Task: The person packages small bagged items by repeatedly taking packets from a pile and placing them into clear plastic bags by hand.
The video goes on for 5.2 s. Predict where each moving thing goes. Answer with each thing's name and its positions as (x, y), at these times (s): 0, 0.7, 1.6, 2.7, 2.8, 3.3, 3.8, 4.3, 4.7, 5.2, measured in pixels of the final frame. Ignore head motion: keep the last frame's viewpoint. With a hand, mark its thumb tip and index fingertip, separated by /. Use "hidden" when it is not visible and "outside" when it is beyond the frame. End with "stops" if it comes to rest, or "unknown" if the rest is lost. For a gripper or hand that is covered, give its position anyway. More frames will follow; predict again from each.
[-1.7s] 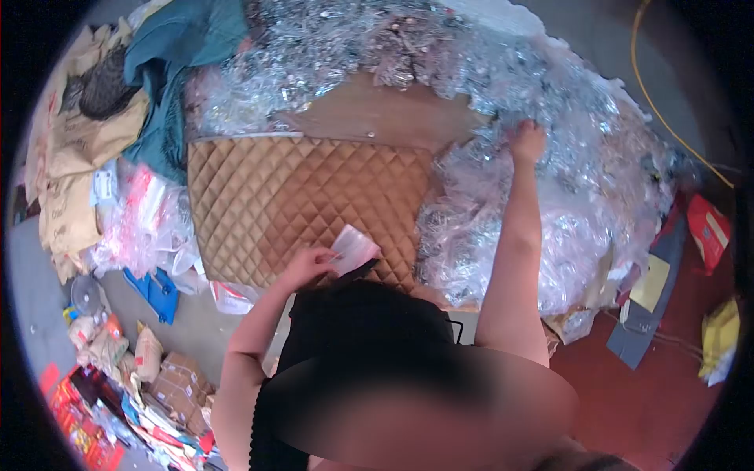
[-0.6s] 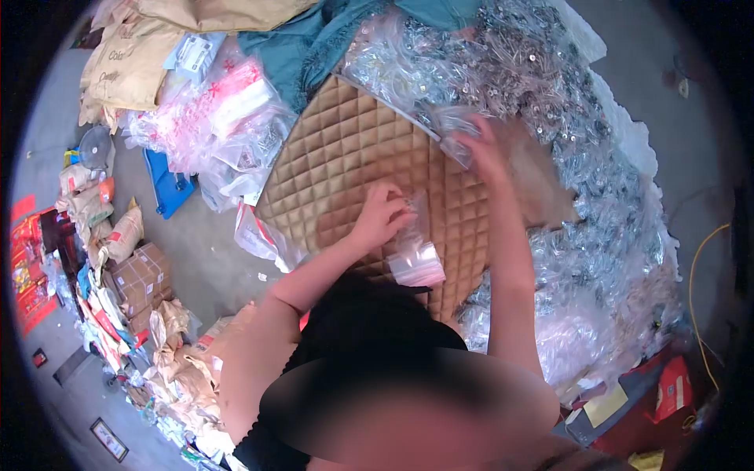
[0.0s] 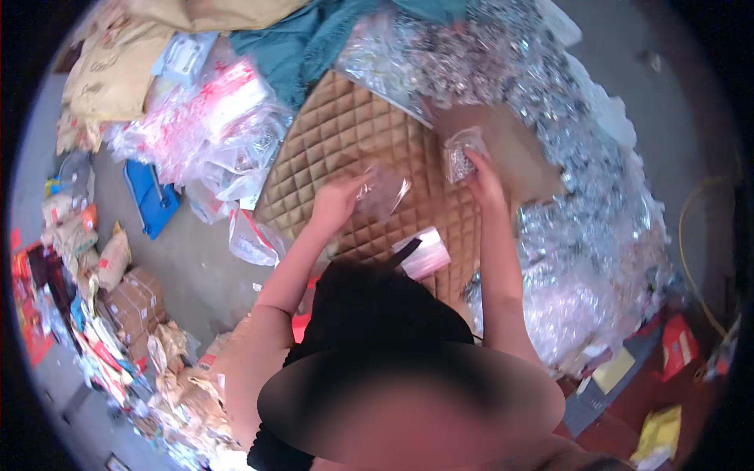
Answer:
clear zip bag: (383, 192) (452, 281) (486, 303) hidden hidden hidden hidden hidden hidden hidden
bunch of small hardware packets: (463, 154) (458, 279) (486, 305) hidden hidden hidden hidden hidden hidden hidden
clear zip bag: hidden hidden hidden hidden hidden (429, 230) (404, 229) (378, 179) (397, 182) (447, 243)
bunch of small hardware packets: hidden hidden hidden hidden hidden (588, 232) (398, 82) (445, 81) (443, 80) (459, 246)
left hand: (362, 190)/(372, 172) (440, 298)/(450, 298) (469, 312)/(478, 314) (401, 267)/(405, 260) (411, 266)/(413, 259) (420, 223)/(416, 219) (398, 225)/(396, 223) (370, 174)/(377, 164) (371, 195)/(373, 170) (434, 253)/(446, 251)
right hand: (466, 151)/(468, 138) (462, 284)/(474, 266) (502, 296)/(514, 293) (599, 257)/(619, 257) (599, 232)/(616, 228) (605, 230)/(605, 222) (400, 93)/(394, 71) (449, 77)/(460, 68) (447, 75)/(455, 66) (460, 246)/(468, 238)

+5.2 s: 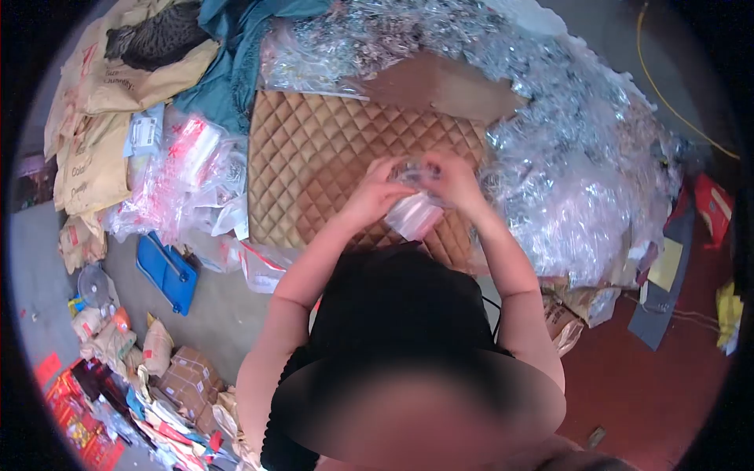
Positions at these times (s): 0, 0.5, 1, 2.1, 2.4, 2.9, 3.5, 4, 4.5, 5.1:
clear zip bag: (409, 178) (430, 222) (467, 210) hidden hidden hidden hidden hidden hidden hidden
bunch of small hardware packets: (419, 174) (438, 224) (467, 211) hidden hidden hidden hidden hidden hidden hidden
clear zip bag: hidden hidden hidden hidden hidden hidden (366, 171) (348, 211) (348, 109) (429, 205)
bunch of small hardware packets: hidden hidden hidden hidden (524, 103) (329, 77) (369, 19) (386, 8) (440, 91) (451, 192)
left hand: (404, 195)/(413, 187) (430, 231)/(438, 228) (448, 209)/(457, 209) (392, 194)/(392, 166) (401, 204)/(396, 178) (391, 212)/(390, 207) (349, 169)/(351, 165) (360, 187)/(348, 186) (330, 157)/(331, 141) (420, 225)/(432, 221)
right hand: (421, 174)/(423, 163) (441, 214)/(449, 198) (479, 226)/(478, 221) (529, 73)/(535, 59) (531, 90)/(526, 86) (330, 86)/(320, 67) (368, 21)/(362, 1) (386, 7)/outside (448, 93)/(446, 91) (443, 199)/(446, 182)

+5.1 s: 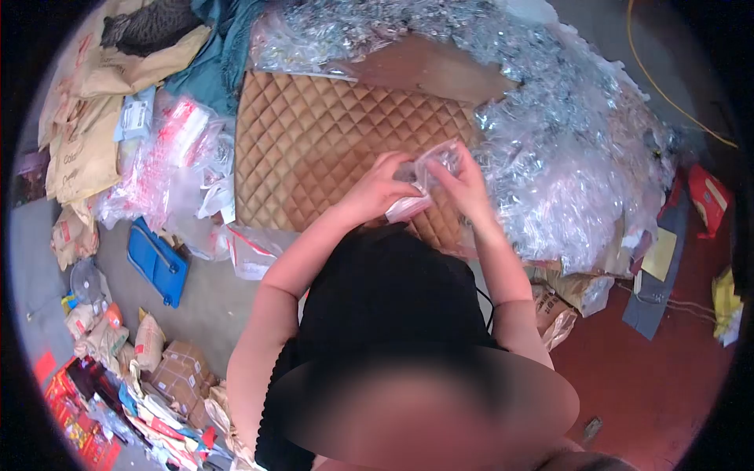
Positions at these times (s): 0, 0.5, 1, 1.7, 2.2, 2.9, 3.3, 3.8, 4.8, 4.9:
clear zip bag: (415, 177) (442, 203) hidden hidden hidden hidden hidden hidden hidden hidden
bunch of small hardware packets: (437, 162) (442, 203) hidden hidden hidden hidden hidden hidden hidden hidden
clear zip bag: hidden hidden hidden hidden (388, 149) (341, 134) (307, 114) (383, 148) (471, 162) (525, 153)
bunch of small hardware packets: hidden hidden hidden (551, 111) (439, 17) (342, 62) (344, 59) (396, 145) (469, 175) (523, 169)
left hand: (406, 198)/(418, 193) (432, 217)/(440, 215) (394, 207)/(412, 196) (384, 184)/(384, 184) (368, 149)/(369, 145) (336, 132)/(331, 126) (300, 155)/(292, 130) (375, 161)/(386, 154) (429, 148)/(438, 135) (413, 160)/(424, 142)
right hand: (429, 169)/(431, 153) (456, 226)/(451, 210) (571, 169)/(565, 160) (549, 107)/(551, 104) (437, 27)/(436, 7) (346, 72)/(339, 54) (334, 63)/(335, 52) (390, 152)/(386, 133) (487, 158)/(484, 158) (549, 137)/(543, 131)

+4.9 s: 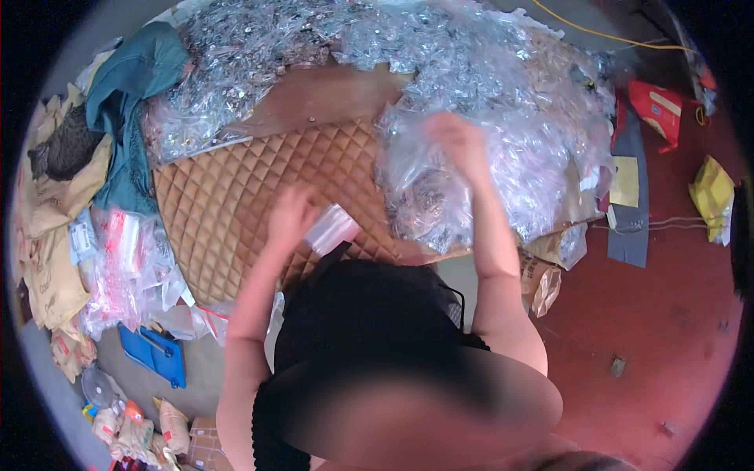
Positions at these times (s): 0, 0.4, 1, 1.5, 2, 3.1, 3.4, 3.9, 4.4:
clear zip bag: hidden hidden hidden (268, 207) (232, 228) (281, 207) (304, 224) (345, 205) hidden
bunch of small hardware packets: hidden hidden (453, 90) (235, 132) (232, 122) (293, 187) (305, 223) (344, 212) hidden
left hand: (313, 206)/(316, 185) (314, 251)/(319, 241) (292, 229)/(296, 224) (264, 213)/(259, 214) (224, 218)/(216, 217) (288, 227)/(291, 220) (308, 238)/(314, 230) (338, 212)/(344, 199) (320, 250)/(323, 240)
right hand: (436, 132)/(428, 126) (501, 128)/(515, 121) (450, 94)/(460, 93) (239, 125)/(234, 121) (231, 122)/(238, 106) (290, 188)/(290, 175) (320, 224)/(309, 210) (365, 209)/(361, 202) (520, 139)/(530, 135)

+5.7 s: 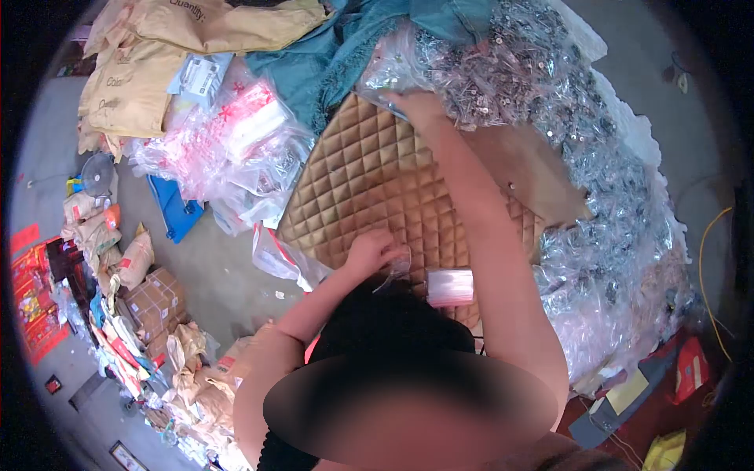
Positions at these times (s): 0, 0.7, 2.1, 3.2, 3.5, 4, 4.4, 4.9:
clear zip bag: (395, 270) (420, 198) (462, 224) hidden hidden hidden hidden hidden
bunch of small hardware packets: (386, 99) (496, 201) (484, 228) hidden hidden hidden hidden hidden
packet with coiled white ring: hidden (479, 155) (477, 155) (477, 155) (477, 155) (477, 155) (477, 155) (472, 107)
packet with coiled white ring: hidden (504, 175) (478, 156) stops
clear zip bag: hidden hidden hidden hidden hidden hidden (458, 264) (439, 263)
bunch of small hardware packets: hidden hidden hidden hidden hidden (575, 243) (568, 207) (518, 174)
left hand: (399, 253)/(392, 248) (393, 217)/(407, 199) (431, 240)/(445, 236) (440, 296)/(466, 281) (431, 288)/(434, 277) (455, 280)/(456, 275) (447, 255)/(446, 252) (438, 256)/(426, 251)
right hand: (396, 106)/(390, 88) (514, 204)/(526, 173) (494, 228)/(500, 212) (578, 356)/(580, 348) (625, 324)/(628, 315) (593, 240)/(599, 228) (572, 215)/(580, 203) (521, 181)/(527, 167)

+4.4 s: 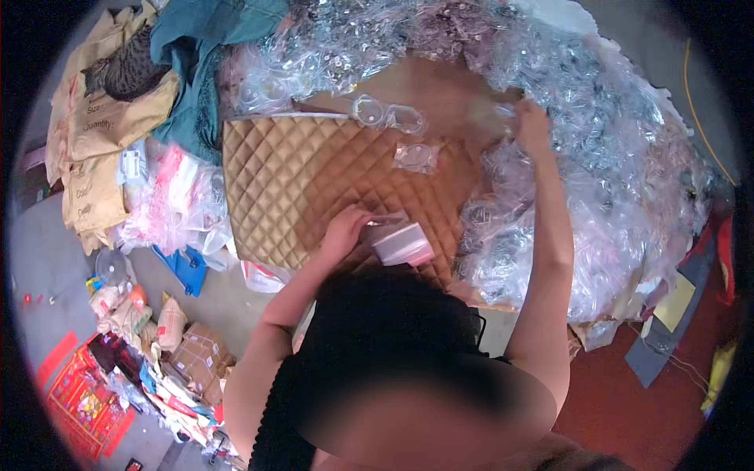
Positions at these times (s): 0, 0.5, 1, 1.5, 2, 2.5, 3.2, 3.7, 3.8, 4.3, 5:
packet with coiled white ring: (370, 111) (339, 70) (309, 33) (406, 199) (404, 236) (402, 270) hidden hidden hidden hidden hidden
clear zip bag: (384, 224) (358, 231) (328, 178) (369, 204) (394, 261) (401, 273) hidden hidden hidden hidden hidden
bunch of small hardware packets: (500, 115) (416, 107) (308, 37) (410, 207) (397, 261) (403, 275) hidden hidden hidden hidden hidden
clear zip bag: hidden hidden hidden hidden hidden hidden hidden hidden hidden (387, 232) (313, 204)
left hand: (368, 220)/(368, 217) (355, 224)/(342, 223) (319, 183)/(314, 173) (355, 217)/(357, 200) (387, 277)/(396, 273) (392, 291)/(401, 289) (394, 264)/(407, 252) (382, 248)/(387, 244) (382, 245)/(386, 240) (382, 229)/(376, 225) (302, 200)/(293, 195)
right hand: (508, 122)/(512, 106) (423, 112)/(423, 96) (312, 51)/(315, 25) (412, 192)/(408, 168) (408, 258)/(403, 239) (426, 249)/(429, 242) (608, 244)/(607, 239) (564, 143)/(580, 138) (559, 133)/(570, 140) (423, 161)/(419, 150) (308, 66)/(301, 55)

